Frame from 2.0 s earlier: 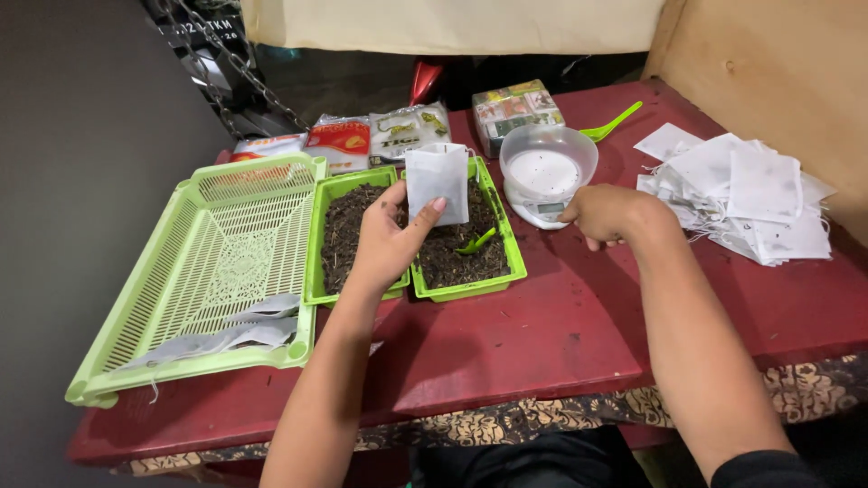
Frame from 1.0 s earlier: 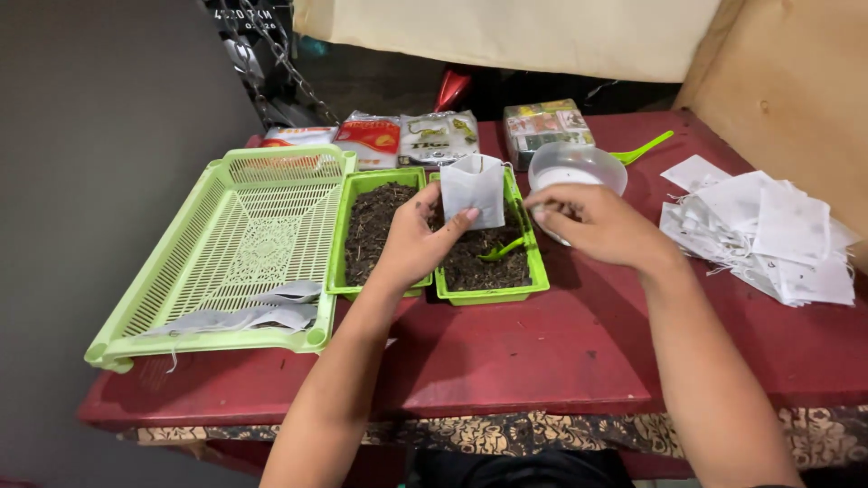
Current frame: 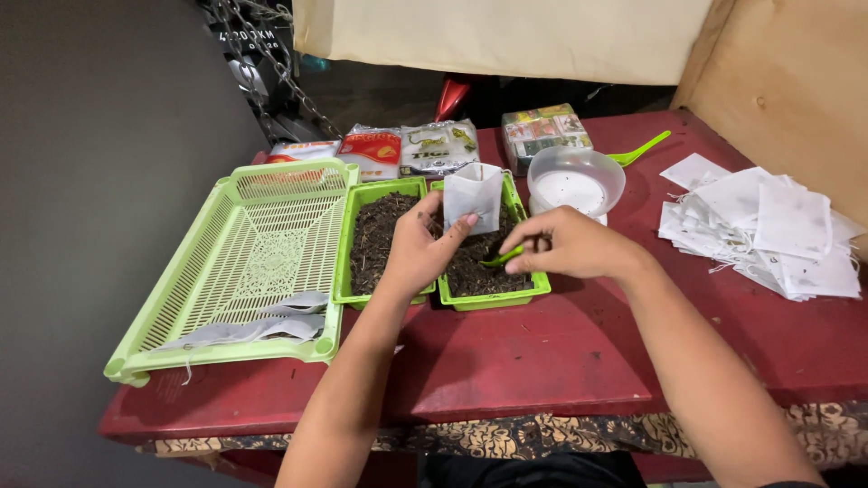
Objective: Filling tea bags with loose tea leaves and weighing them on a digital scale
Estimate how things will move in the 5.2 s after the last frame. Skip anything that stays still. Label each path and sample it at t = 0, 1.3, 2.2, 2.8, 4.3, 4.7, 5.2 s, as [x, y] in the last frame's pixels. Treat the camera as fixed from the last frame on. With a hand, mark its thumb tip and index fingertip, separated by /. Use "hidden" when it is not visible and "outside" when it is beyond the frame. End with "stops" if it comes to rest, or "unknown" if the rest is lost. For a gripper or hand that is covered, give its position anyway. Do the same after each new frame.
white drawstring tea bag: [472, 198] [450, 184] [451, 185] [458, 189] [628, 171] [600, 180] [595, 201]
green plastic spoon: [503, 256] [481, 214] [481, 229] stops
left hand: [471, 214]/[467, 202] [453, 200]/[445, 193] [452, 202]/[446, 194] [459, 206]/[449, 198] [599, 205]/[600, 184] [557, 210]/[567, 188] [563, 218]/[574, 200]
right hand: [511, 269]/[505, 257] [510, 196]/[495, 195] [507, 219]/[492, 219] [611, 145]/[599, 142] [621, 198]/[623, 195] [626, 200]/[617, 179] [607, 210]/[598, 197]

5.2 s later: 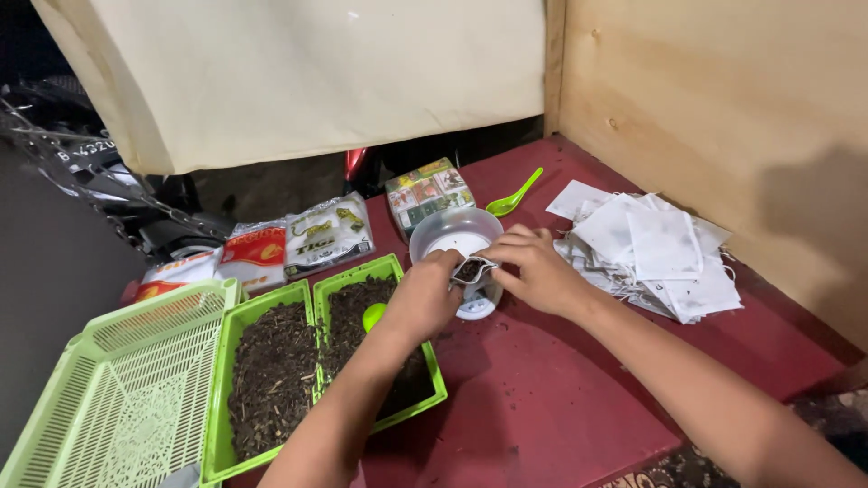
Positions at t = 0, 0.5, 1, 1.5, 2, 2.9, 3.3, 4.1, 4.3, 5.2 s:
white drawstring tea bag: [472, 275] [469, 289] [467, 285] [467, 285] [467, 285] [467, 285] [467, 285] [456, 280] [440, 270] [67, 436]
left hand: [455, 290]/[462, 267] [448, 305]/[455, 280] [464, 307]/[481, 275] [561, 387]/[568, 330] [567, 397]/[573, 349] [577, 412]/[577, 345] [479, 313]/[464, 249] [446, 285]/[448, 279] [434, 279]/[436, 269] [82, 417]/[91, 403]
right hand: [492, 274]/[480, 264] [495, 289]/[478, 273] [520, 269]/[514, 263] [539, 316]/[544, 319] [521, 337]/[515, 318] [495, 399]/[462, 338] [490, 340]/[511, 232] [486, 268]/[484, 261] [476, 255]/[482, 251] [159, 379]/[171, 371]

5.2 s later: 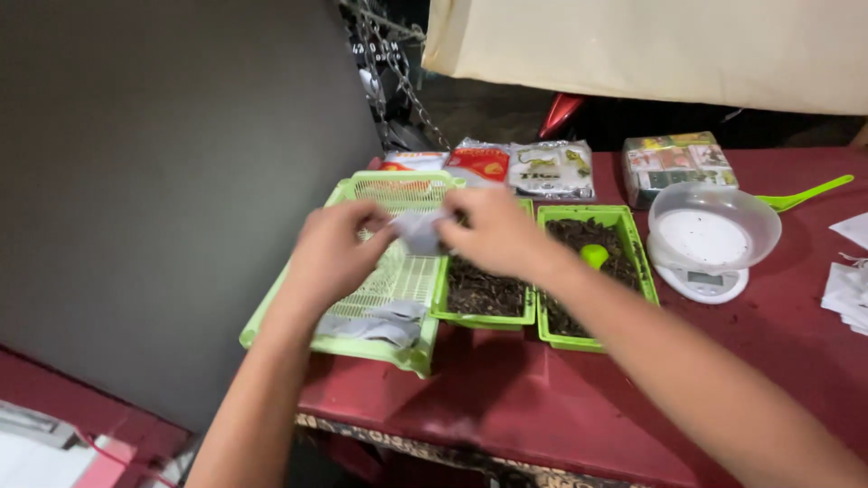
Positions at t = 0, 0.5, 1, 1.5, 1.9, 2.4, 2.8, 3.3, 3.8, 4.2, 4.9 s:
white drawstring tea bag: [420, 232] [291, 305] [274, 314] [294, 313] [390, 319] stops
white drawstring tea bag: hidden hidden hidden hidden hidden hidden hidden outside [809, 288] [635, 229] [608, 237]
left hand: [392, 232]/[393, 225] [271, 313]/[284, 304] [263, 325]/[275, 316] [244, 318]/[261, 304] [390, 274]/[395, 267] [837, 309]/[833, 305] outside outside [784, 300]/[782, 269] [589, 237]/[585, 234] [576, 266]/[581, 239]
right hand: [443, 228]/[447, 227] [322, 302]/[331, 300] [308, 309]/[323, 308] [331, 311]/[338, 308] [411, 274]/[416, 274] outside outside outside [832, 292]/[796, 278] [715, 199]/[706, 170] [619, 239]/[618, 242]

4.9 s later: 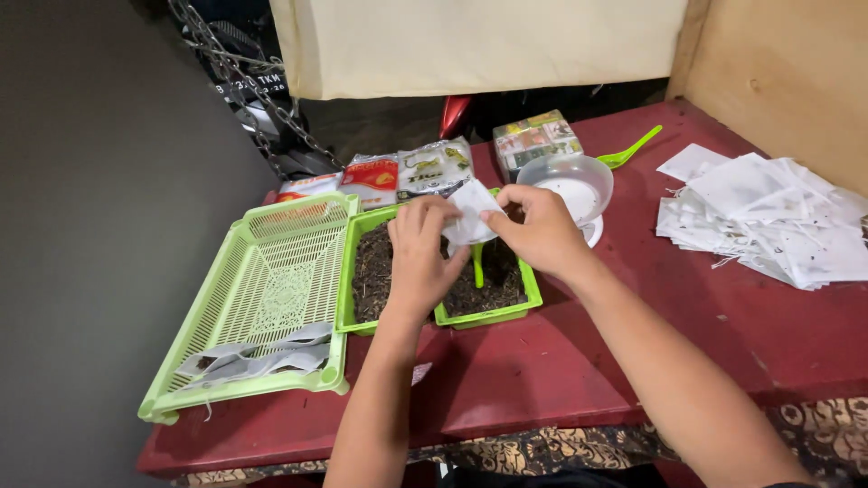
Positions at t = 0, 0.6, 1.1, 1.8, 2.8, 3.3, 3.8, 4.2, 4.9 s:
white drawstring tea bag: [471, 214] [455, 229] [457, 230] [475, 230] [452, 220] [447, 217] [442, 218] stops
green plastic spoon: [477, 262] [477, 262] [477, 262] [477, 262] [477, 262] [474, 254] [495, 215] [496, 221] [497, 230]
left hand: [464, 247]/[458, 221] [452, 249]/[452, 208] [451, 249]/[453, 210] [456, 251]/[461, 211] [455, 247]/[443, 206] [453, 242]/[435, 203] [449, 240]/[432, 205] [446, 240]/[431, 208] [451, 245]/[437, 210]
right hand: [492, 214]/[492, 217] [456, 240]/[471, 221] [468, 239]/[462, 229] [486, 235]/[482, 225] [489, 232]/[477, 226] [484, 255]/[473, 245] [498, 209]/[501, 206] [483, 244]/[485, 242] [495, 222]/[491, 239]

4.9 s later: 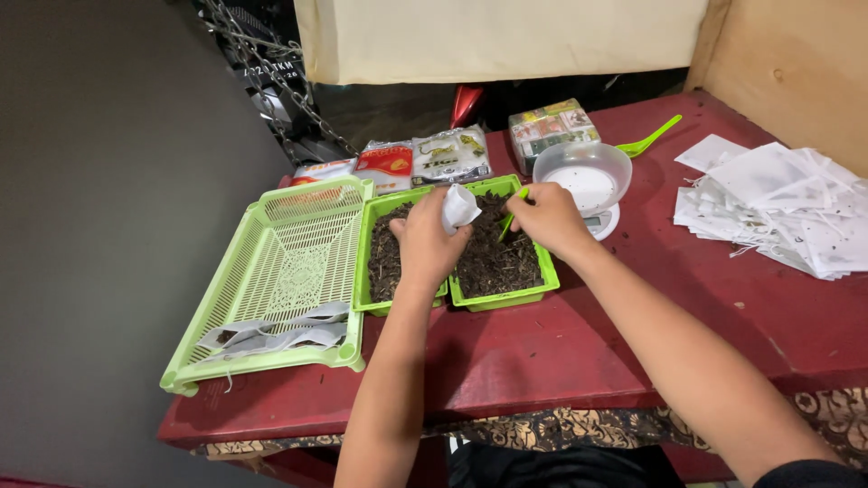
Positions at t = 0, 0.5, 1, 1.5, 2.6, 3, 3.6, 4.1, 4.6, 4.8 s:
white drawstring tea bag: [460, 207] [468, 217] [480, 225] [462, 210] [449, 207] [450, 208] [465, 216] stops
green plastic spoon: [513, 214] [526, 191] [511, 199] [496, 194] [497, 213] [508, 211] [518, 181] [506, 195] [498, 179] [495, 176]
left hand: [466, 228]/[453, 194] [469, 242]/[461, 200] [488, 251]/[480, 207] [487, 222]/[463, 196] [470, 213]/[454, 200] [470, 215]/[455, 199] [481, 234]/[465, 208] [490, 236]/[466, 202] [487, 230]/[457, 192] [486, 228]/[454, 193]
right hand: [510, 206]/[506, 223] [544, 169]/[533, 177] [515, 184]/[504, 188] [497, 188]/[485, 178] [504, 216]/[498, 210] [507, 204]/[504, 215] [543, 164]/[534, 171] [516, 176]/[506, 176] [509, 177]/[501, 167] [509, 174]/[503, 164]

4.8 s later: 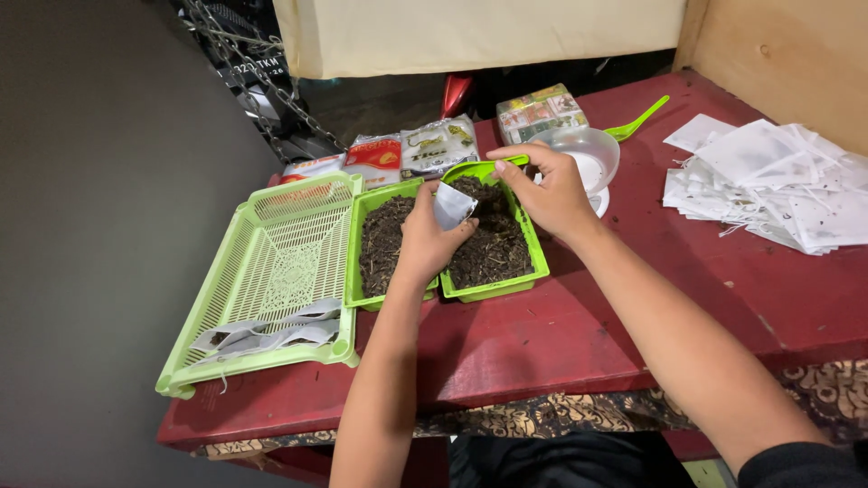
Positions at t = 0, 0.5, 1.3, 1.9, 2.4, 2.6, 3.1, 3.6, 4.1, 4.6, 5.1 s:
white drawstring tea bag: [453, 205] [453, 205] [452, 203] [462, 203] [475, 201] [474, 200] [467, 201] [474, 212] [461, 210] [468, 216] [423, 205]
green plastic spoon: [481, 167] [481, 161] [486, 207] [489, 219] [489, 219] [489, 219] [489, 219] [489, 219] [487, 204] stops
left hand: [476, 220]/[443, 185] [477, 219]/[446, 185] [475, 217]/[449, 185] [482, 219]/[448, 176] [455, 191]/[452, 198] [454, 188]/[450, 196] [453, 189]/[447, 197] [506, 237]/[483, 193] [484, 225]/[465, 206] [486, 232]/[470, 208] [422, 181]/[426, 189]
right hand: [497, 164]/[490, 153] [503, 155]/[494, 144] [496, 176]/[487, 177] [489, 188]/[481, 179] [499, 167]/[487, 163] [503, 163]/[492, 155] [495, 186]/[488, 171] [478, 192]/[470, 185] [494, 187]/[487, 185] [481, 174]/[484, 176] [494, 185]/[493, 180]

